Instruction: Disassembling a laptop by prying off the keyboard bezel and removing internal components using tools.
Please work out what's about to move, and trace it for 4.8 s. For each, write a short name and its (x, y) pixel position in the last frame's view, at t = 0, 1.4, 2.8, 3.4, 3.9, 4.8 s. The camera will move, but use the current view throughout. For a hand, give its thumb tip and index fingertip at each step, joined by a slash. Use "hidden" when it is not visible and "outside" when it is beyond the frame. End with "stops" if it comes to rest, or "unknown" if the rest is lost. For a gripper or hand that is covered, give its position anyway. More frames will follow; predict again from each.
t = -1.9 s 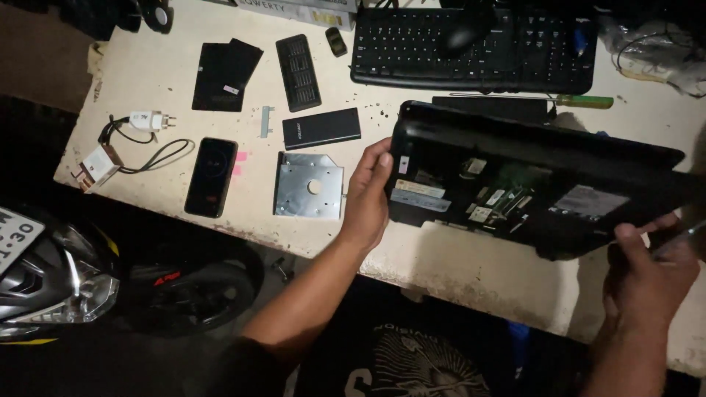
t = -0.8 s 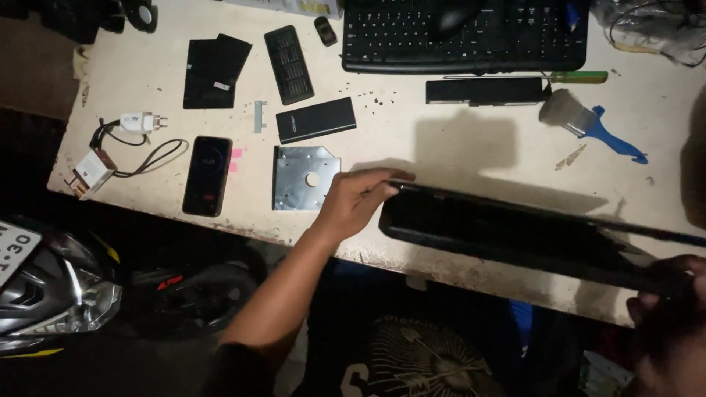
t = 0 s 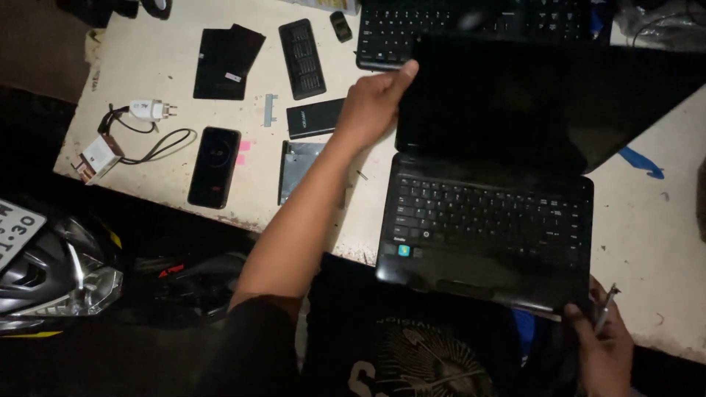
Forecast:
silver precision screwdriver: (604, 309) (527, 214) (536, 212) (538, 213) (536, 214) (517, 214)
small screwdriver bit: (362, 174) (362, 174) (362, 174) (363, 175) (364, 165) (367, 146)
left hand: (412, 65)/(385, 105) (473, 192)/(486, 180) (375, 148)/(377, 140) (369, 162)/(372, 160) (377, 171)/(378, 175) (490, 197)/(494, 196)
right hand: (568, 305)/(587, 276) (522, 215)/(526, 220) (527, 209)/(536, 208) (531, 210)/(533, 199) (528, 214)/(534, 202) (513, 214)/(514, 216)

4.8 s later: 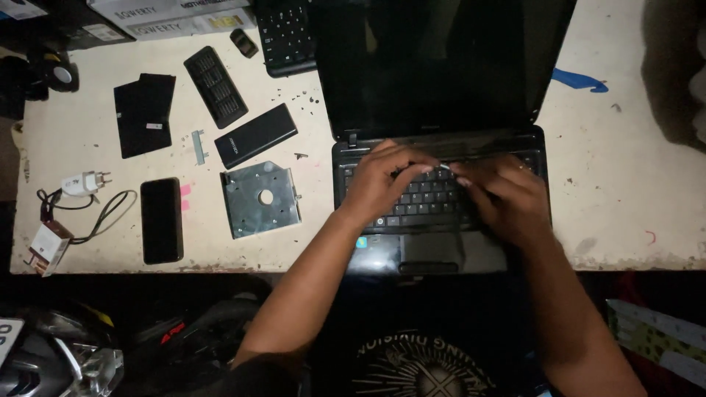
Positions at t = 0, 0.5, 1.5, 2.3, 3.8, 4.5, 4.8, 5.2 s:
silver precision screwdriver: (463, 178) (460, 179) (468, 168) (455, 165) (465, 172) hidden hidden hidden
left hand: (429, 169)/(433, 166) (429, 170)/(433, 168) (416, 166)/(414, 157) (426, 165)/(426, 155) (423, 175)/(432, 173) (423, 173)/(427, 162) (416, 173)/(414, 142) (419, 172)/(416, 149)
right hand: (459, 178)/(461, 181) (461, 182)/(457, 177) (472, 181)/(461, 166) (463, 179)/(450, 173) (468, 177)/(471, 179) (450, 177)/(459, 179) (452, 181)/(465, 182) (451, 191)/(459, 191)

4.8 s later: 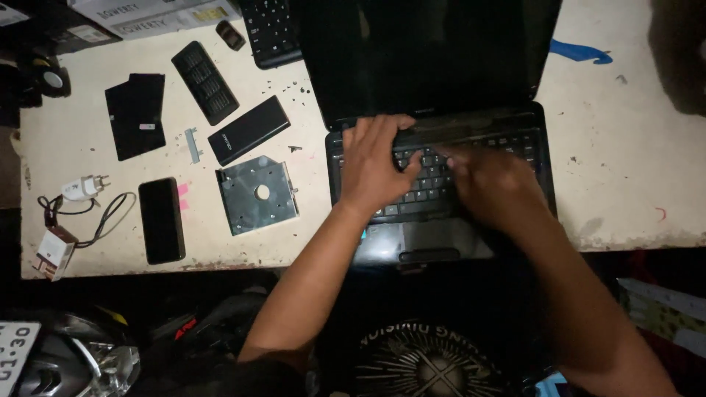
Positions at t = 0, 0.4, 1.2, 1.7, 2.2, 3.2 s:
black laptop: (434, 121) (434, 121) (434, 121) (434, 121) (424, 122) (422, 131)
thin black keyboard bezel strip: (436, 140) (436, 140) (435, 138) (436, 139) (406, 143) (180, 88)
left hand: (415, 158)/(411, 125) (419, 156)/(415, 132) (418, 144)/(416, 143) (421, 150)/(415, 148) (366, 153)/(368, 145) (181, 124)/(178, 124)
right hand: (453, 164)/(467, 164) (454, 174)/(462, 174) (444, 182)/(431, 145) (512, 149)/(512, 138) (524, 142)/(527, 108) (514, 150)/(517, 116)

